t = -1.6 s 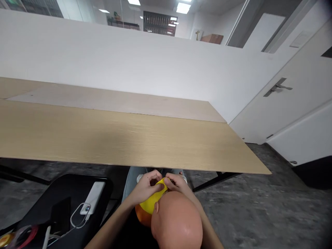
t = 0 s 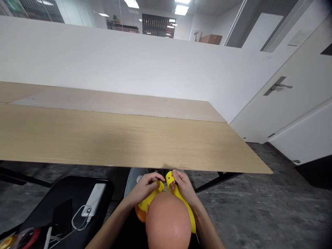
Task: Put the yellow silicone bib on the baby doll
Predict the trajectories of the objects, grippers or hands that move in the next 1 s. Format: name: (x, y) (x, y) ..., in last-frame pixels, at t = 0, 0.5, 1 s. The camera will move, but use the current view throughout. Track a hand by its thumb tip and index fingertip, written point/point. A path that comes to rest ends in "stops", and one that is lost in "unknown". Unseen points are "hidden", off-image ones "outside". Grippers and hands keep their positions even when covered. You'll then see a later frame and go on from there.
baby doll in white clothes: (168, 219) (156, 213) (162, 207)
yellow silicone bib with orange pocket: (146, 202) (181, 208) (182, 208)
left hand: (157, 185)/(165, 181) (153, 188)/(155, 183) (154, 191)/(161, 178)
right hand: (173, 169)/(172, 184) (171, 171)/(174, 181) (179, 184)/(182, 191)

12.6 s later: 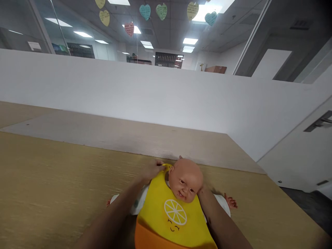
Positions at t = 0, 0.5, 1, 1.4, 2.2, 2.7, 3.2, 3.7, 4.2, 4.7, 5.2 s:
baby doll in white clothes: (185, 184) (173, 176) (174, 175) (174, 173) (182, 186) hidden hidden hidden hidden hidden hidden
yellow silicone bib with orange pocket: (171, 216) (171, 218) (172, 217) (170, 209) outside hidden hidden hidden hidden hidden hidden

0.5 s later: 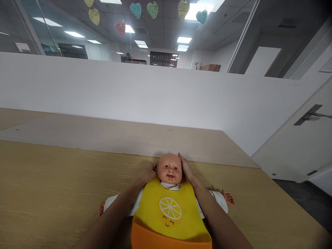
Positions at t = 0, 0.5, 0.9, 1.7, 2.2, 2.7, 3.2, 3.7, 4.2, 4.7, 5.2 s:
baby doll in white clothes: (170, 174) (171, 174) (171, 172) (178, 184) hidden hidden hidden hidden hidden hidden hidden
yellow silicone bib with orange pocket: (169, 216) (170, 215) (168, 208) outside hidden hidden hidden hidden hidden hidden hidden
right hand: (177, 153)/(170, 159) (178, 154)/(174, 162) (181, 164)/(180, 171) (194, 178)/(188, 189) unknown

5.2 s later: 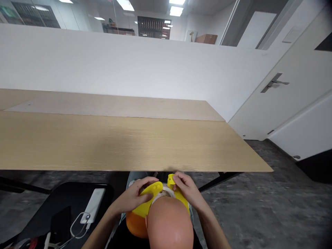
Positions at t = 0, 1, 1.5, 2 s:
baby doll in white clothes: (169, 221) (162, 209) (176, 210) (182, 138)
yellow silicone bib with orange pocket: (142, 209) (180, 198) (150, 202) (165, 183)
left hand: (152, 195)/(158, 181) (146, 193)/(156, 183) (154, 187)/(161, 176) (156, 139)/(155, 150)
right hand: (173, 175)/(175, 186) (176, 201)/(177, 184) (188, 192)/(183, 182) unknown

